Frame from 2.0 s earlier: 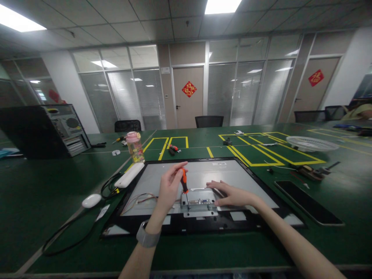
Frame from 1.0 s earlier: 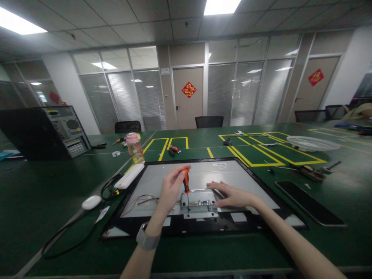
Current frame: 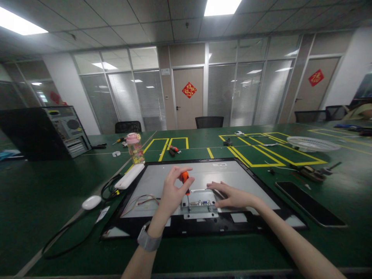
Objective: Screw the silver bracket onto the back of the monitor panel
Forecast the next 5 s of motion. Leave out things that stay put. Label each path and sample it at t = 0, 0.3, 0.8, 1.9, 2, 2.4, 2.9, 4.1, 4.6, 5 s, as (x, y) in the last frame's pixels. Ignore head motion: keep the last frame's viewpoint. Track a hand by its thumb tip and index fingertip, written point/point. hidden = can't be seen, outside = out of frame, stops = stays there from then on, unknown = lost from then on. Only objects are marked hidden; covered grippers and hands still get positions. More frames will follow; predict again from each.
orange and black screwdriver: (187, 188) (188, 187) (187, 189) (186, 187) (186, 187) (188, 187) (194, 186) (201, 189) stops
left hand: (191, 179)/(192, 170) (189, 177)/(193, 168) (192, 178)/(192, 169) (180, 173)/(190, 166) (184, 173)/(190, 166) (189, 181)/(193, 169) (193, 178)/(189, 168) (201, 184)/(197, 174) stops

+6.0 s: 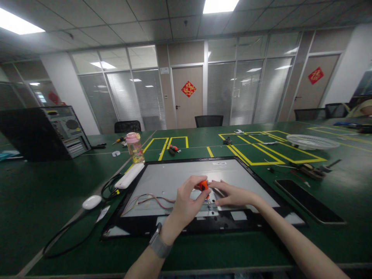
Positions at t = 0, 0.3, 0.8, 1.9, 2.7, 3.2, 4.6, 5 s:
orange and black screwdriver: (206, 191) (203, 187) stops
left hand: (208, 191)/(206, 180) (203, 185)/(203, 173) (194, 179)/(200, 174) (196, 179)/(199, 176) (198, 180)/(197, 178) (195, 179)/(199, 172) stops

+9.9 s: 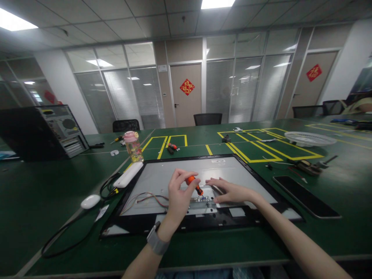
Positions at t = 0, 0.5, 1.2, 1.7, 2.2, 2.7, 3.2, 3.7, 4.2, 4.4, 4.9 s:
left hand: (197, 179)/(198, 175) (194, 179)/(199, 174) (197, 179)/(200, 172) (194, 176)/(198, 168) (193, 176)/(198, 168) (191, 175)/(198, 169) (192, 175)/(198, 170) (192, 174)/(197, 170) (195, 176)/(198, 170) (191, 175)/(194, 165) (193, 176)/(198, 171)

